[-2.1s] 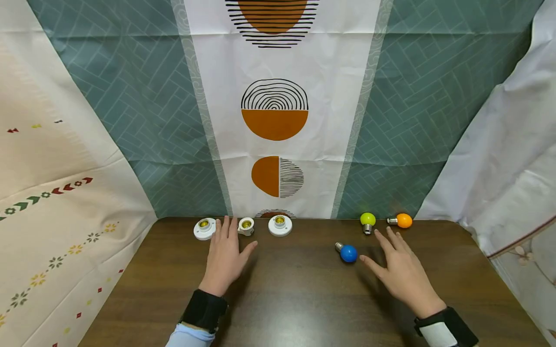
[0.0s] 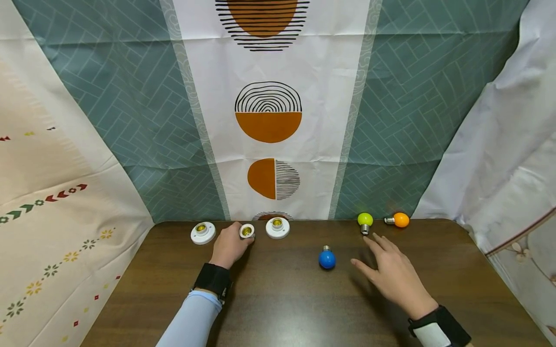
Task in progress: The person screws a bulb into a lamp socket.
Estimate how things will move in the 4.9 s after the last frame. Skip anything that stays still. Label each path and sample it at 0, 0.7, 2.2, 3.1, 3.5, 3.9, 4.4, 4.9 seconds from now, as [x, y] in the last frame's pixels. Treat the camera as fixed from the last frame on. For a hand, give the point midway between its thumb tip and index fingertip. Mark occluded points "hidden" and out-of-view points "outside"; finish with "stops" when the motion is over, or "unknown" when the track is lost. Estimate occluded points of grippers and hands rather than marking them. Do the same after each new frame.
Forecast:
small white lamp socket: [247, 231] [266, 237] [290, 251] [297, 250] [299, 247] stops
blue light bulb: [328, 259] [328, 259] [341, 256] [340, 242] [335, 231] [324, 230] [311, 238] [307, 242]
left hand: [245, 235] [269, 241] [291, 254] [298, 253] [301, 251] [304, 250] stops

